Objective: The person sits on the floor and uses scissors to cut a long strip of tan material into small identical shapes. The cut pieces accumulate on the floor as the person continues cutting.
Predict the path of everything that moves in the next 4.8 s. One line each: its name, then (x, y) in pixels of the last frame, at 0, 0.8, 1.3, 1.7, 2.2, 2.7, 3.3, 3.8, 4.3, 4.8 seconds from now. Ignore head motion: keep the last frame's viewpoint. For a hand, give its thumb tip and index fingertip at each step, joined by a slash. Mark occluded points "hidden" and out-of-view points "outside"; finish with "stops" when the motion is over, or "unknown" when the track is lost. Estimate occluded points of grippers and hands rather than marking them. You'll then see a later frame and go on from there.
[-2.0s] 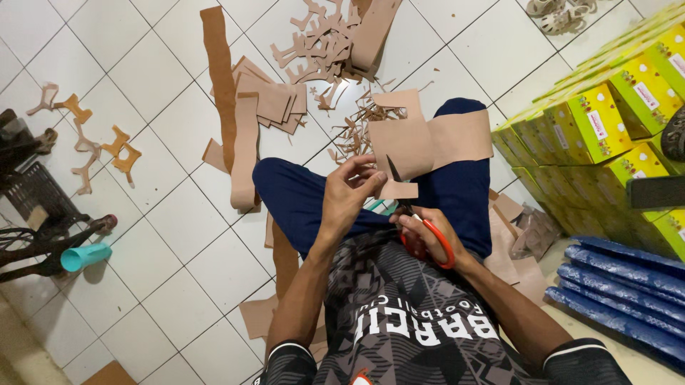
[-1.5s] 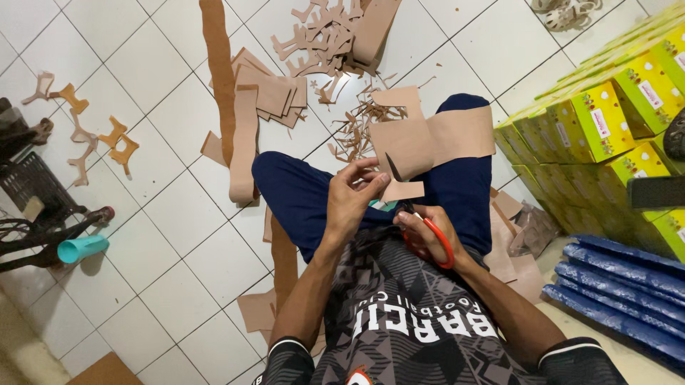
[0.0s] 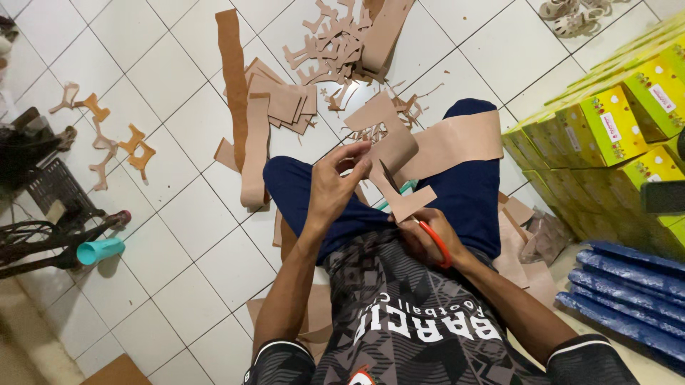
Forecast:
red-handled scissors: (415, 219) (401, 213) (393, 214) (393, 214) (389, 210) (384, 210) (387, 209) (428, 170) (404, 198) (404, 199)
long tan strip of material: (433, 148) (428, 148) (423, 147) (424, 146) (422, 148) (417, 153) (419, 153) (460, 142) stops
small tan cut-out piece: hidden hidden hidden hidden hidden hidden hidden (364, 191) (329, 154) (336, 159)
left hand: (370, 160)/(368, 141) (363, 181)/(363, 168) (368, 190)/(363, 170) (373, 190)/(364, 170) (344, 182)/(345, 164) (314, 182)/(323, 163) (320, 190)/(333, 173) (386, 194)/(379, 171) (362, 151)/(345, 123) (369, 160)/(355, 131)
right hand: (402, 223)/(392, 224) (392, 215)/(385, 223) (387, 217)/(381, 230) (388, 216)/(383, 231) (383, 219)/(387, 237) (378, 215)/(383, 232) (375, 213)/(388, 229) (401, 181)/(408, 173) (397, 205)/(393, 206) (395, 203)/(389, 202)

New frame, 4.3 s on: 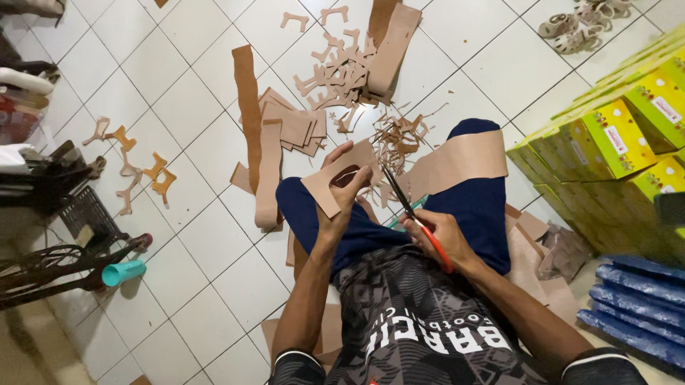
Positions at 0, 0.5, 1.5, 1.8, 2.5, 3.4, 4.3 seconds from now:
small tan cut-out piece: (336, 173) (343, 178) (372, 199) (376, 198) (371, 199) (361, 174) (378, 163)
left hand: (367, 170)/(351, 144) (375, 178)/(361, 151) (392, 191)/(385, 178) (394, 192)/(386, 179) (393, 197)/(388, 178) (391, 195)/(379, 174) (386, 190)/(379, 170)

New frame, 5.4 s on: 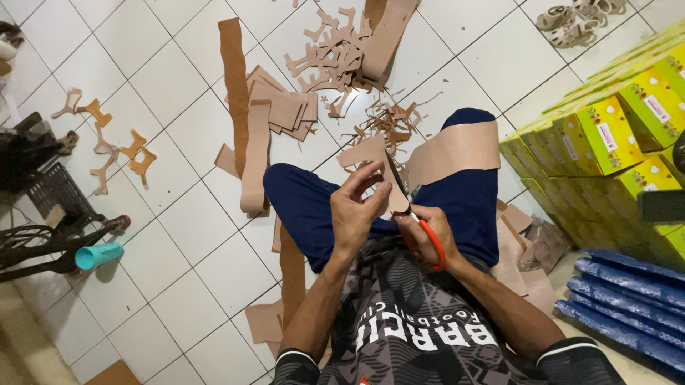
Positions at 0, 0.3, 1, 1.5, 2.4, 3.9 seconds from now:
red-handled scissors: (412, 212) (413, 206) (414, 204) (413, 203) (417, 207) (407, 198)
small tan cut-out piece: (380, 166) (390, 172) (403, 200) (405, 202) (379, 185) (348, 172)
left hand: (389, 186)/(380, 163) (396, 193)/(387, 168) (389, 185)/(384, 171) (393, 188)/(387, 174) (383, 188)/(371, 153) (372, 167)/(369, 152)
right hand: (402, 216)/(397, 227) (401, 214)/(400, 224) (399, 213)/(389, 207) (397, 211)/(390, 211) (407, 216)/(403, 222) (397, 202)/(386, 195)

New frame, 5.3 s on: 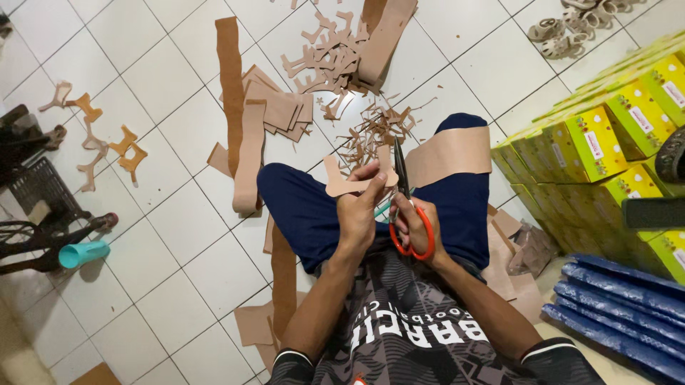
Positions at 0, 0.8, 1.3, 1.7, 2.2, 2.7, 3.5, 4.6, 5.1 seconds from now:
red-handled scissors: (406, 197) (445, 234) (435, 227) (418, 223) (412, 223) (389, 208) (409, 197) (402, 205) (412, 205)
long tan strip of material: (449, 154) (449, 154) (436, 154) (417, 145) (415, 149) (421, 152) (456, 148) stops
small tan cut-out piece: hidden hidden hidden hidden hidden hidden (359, 190) (341, 153) (347, 143)
left hand: (381, 174)/(377, 162) (401, 166)/(401, 178) (377, 153)/(380, 149) (329, 128)/(337, 124) (327, 145)/(320, 138) (368, 177)/(355, 156) (385, 200)/(383, 179) (368, 168)/(363, 160) (362, 166)/(350, 142)
right hand: (401, 197)/(394, 215) (444, 230)/(428, 241) (429, 228)/(420, 240) (411, 224)/(405, 236) (402, 225)/(405, 238) (384, 211)/(374, 213) (390, 206)/(392, 200) (398, 210)/(388, 218) (398, 213)/(401, 219)

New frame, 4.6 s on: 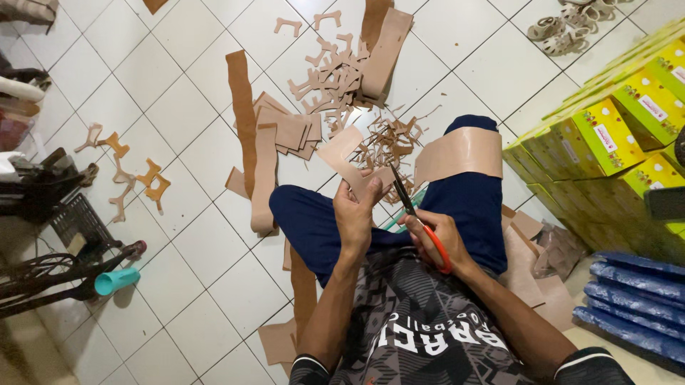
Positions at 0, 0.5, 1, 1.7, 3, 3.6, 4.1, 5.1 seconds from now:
small tan cut-out piece: (349, 167) (354, 156) (383, 148) (390, 150) (405, 168) (391, 169) (398, 173) (407, 192)
left hand: (376, 179)/(371, 171) (370, 177)/(357, 155) (368, 174)/(363, 150) (380, 179)/(375, 154) (385, 190)/(387, 177) (393, 191)/(384, 175) (394, 192)/(388, 167) (399, 193)/(392, 171)
right hand: (409, 218)/(401, 227) (410, 221)/(414, 226) (406, 228)/(402, 230) (405, 224)/(408, 233) (412, 227)/(407, 238) (410, 229)/(412, 242) (409, 225)/(403, 232) (417, 224)/(408, 226)

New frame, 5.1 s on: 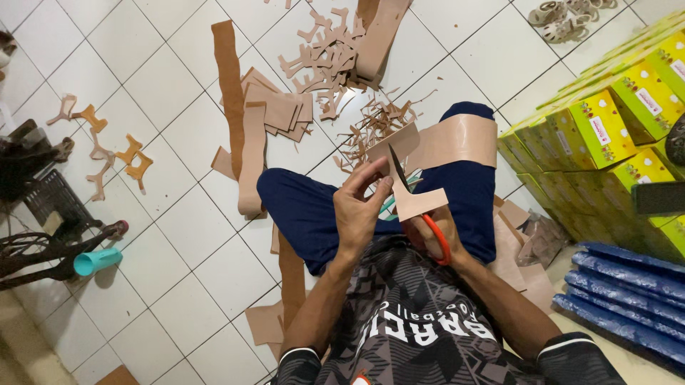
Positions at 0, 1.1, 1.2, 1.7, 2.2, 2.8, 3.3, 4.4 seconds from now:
red-handled scissors: (414, 205) (417, 205) (415, 204) (410, 201) (408, 204) (410, 204) (431, 175) (407, 206)
small tan cut-out piece: (400, 180) (407, 190) (410, 189) (417, 173) (384, 183) (361, 189) (372, 191) (340, 166)
left hand: (392, 181)/(386, 158) (380, 172)/(380, 152) (380, 172)/(379, 152) (384, 175)/(378, 159) (357, 159)/(356, 153) (368, 169)/(364, 161) (374, 185)/(383, 173) (374, 168)/(360, 138)
right hand: (408, 212)/(399, 213) (410, 209)/(400, 221) (409, 207)/(398, 218) (403, 202)/(397, 219) (402, 210)/(397, 221) (403, 211)/(407, 227) (408, 187)/(412, 181) (397, 209)/(390, 208)

